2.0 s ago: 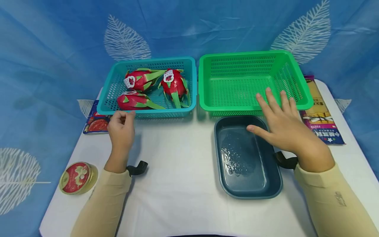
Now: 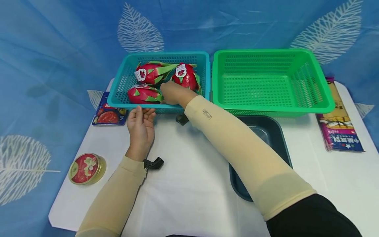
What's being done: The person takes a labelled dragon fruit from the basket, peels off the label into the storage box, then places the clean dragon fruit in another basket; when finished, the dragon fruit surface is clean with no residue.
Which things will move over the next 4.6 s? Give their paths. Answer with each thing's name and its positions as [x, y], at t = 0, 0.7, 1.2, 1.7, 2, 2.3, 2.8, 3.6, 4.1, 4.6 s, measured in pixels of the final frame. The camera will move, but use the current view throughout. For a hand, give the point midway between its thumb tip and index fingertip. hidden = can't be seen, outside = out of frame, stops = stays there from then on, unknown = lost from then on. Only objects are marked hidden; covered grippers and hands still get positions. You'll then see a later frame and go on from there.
red dragon fruit: [144, 95] [144, 95] [142, 94] [142, 90] [144, 89] [149, 91] [159, 105] [178, 138] [180, 152] [179, 148]
white and red fruit label: [140, 86] [139, 87] [135, 87] [133, 81] [135, 79] [139, 82] [147, 96] [167, 133] [167, 149] [167, 144]
right hand: [163, 100] [159, 100] [155, 99] [154, 92] [159, 90] [168, 92] [183, 102] [202, 134] [202, 145] [201, 142]

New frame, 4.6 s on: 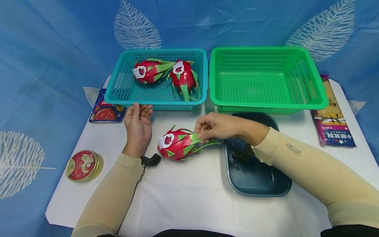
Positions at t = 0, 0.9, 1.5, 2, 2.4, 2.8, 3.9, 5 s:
white and red fruit label: [166, 141] [169, 138] [170, 134] [170, 131] [172, 131] [172, 132] [173, 133] [186, 124]
left hand: [138, 102] [141, 103] [171, 124] [177, 138] stops
right hand: [199, 139] [202, 134] [203, 134] [203, 133] [204, 132] [200, 127] [182, 128] [192, 121]

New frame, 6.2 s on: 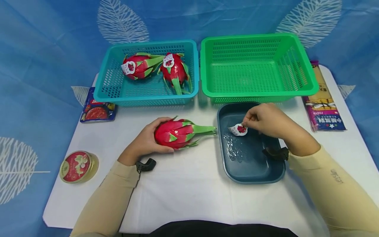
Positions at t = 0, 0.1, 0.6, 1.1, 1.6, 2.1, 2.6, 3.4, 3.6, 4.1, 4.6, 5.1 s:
red dragon fruit: [175, 134] [175, 134] [175, 134] [174, 134] [175, 134] [174, 135] [173, 133] [221, 80] [247, 67] [281, 65] [264, 77] [253, 81]
left hand: [174, 134] [174, 134] [174, 134] [174, 134] [174, 134] [174, 135] [172, 133] [219, 78] [245, 66] [281, 64] [262, 76] [254, 74]
right hand: [245, 125] [245, 123] [247, 119] [249, 117] [268, 103] [287, 96] [298, 96] [297, 96] [296, 94] stops

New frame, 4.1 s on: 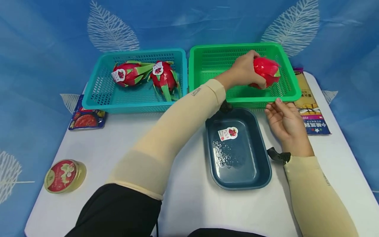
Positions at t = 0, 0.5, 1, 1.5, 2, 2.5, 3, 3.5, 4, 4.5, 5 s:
red dragon fruit: [265, 72] [250, 83] [240, 87] [234, 87] stops
left hand: [265, 70] [248, 82] [241, 80] [240, 75] [241, 74] [243, 71] [198, 70] [126, 85] [112, 106] stops

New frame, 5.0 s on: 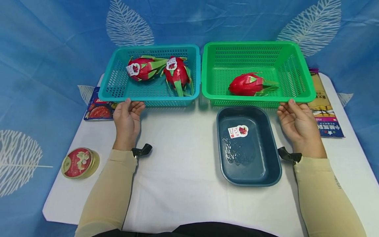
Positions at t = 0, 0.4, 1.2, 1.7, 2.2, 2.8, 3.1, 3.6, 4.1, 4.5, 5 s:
red dragon fruit: [176, 73] [176, 73] [176, 73] [173, 70] [172, 70] [170, 73] [169, 76] [168, 78] [177, 82] [177, 111] [174, 131]
white and red fruit label: [172, 65] [172, 65] [172, 65] [171, 64] [169, 65] [165, 67] [162, 73] [159, 71] [165, 73] [166, 105] [164, 129]
right hand: [291, 100] [290, 102] [188, 91] [177, 87] [178, 83] [178, 85] [175, 75] [177, 72] [200, 73] [207, 101] [199, 121]

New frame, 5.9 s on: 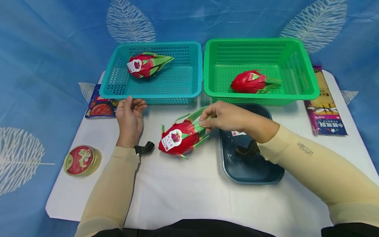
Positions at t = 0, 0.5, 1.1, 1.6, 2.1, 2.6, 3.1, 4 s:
white and red fruit label: [172, 140] [175, 136] [174, 135] [174, 133] [174, 133] [176, 132] [176, 133] [214, 132]
left hand: [131, 98] [132, 97] [163, 118] [173, 135] stops
right hand: [202, 126] [201, 119] [198, 120] [199, 119] [195, 116] [186, 122] [185, 125] [227, 126]

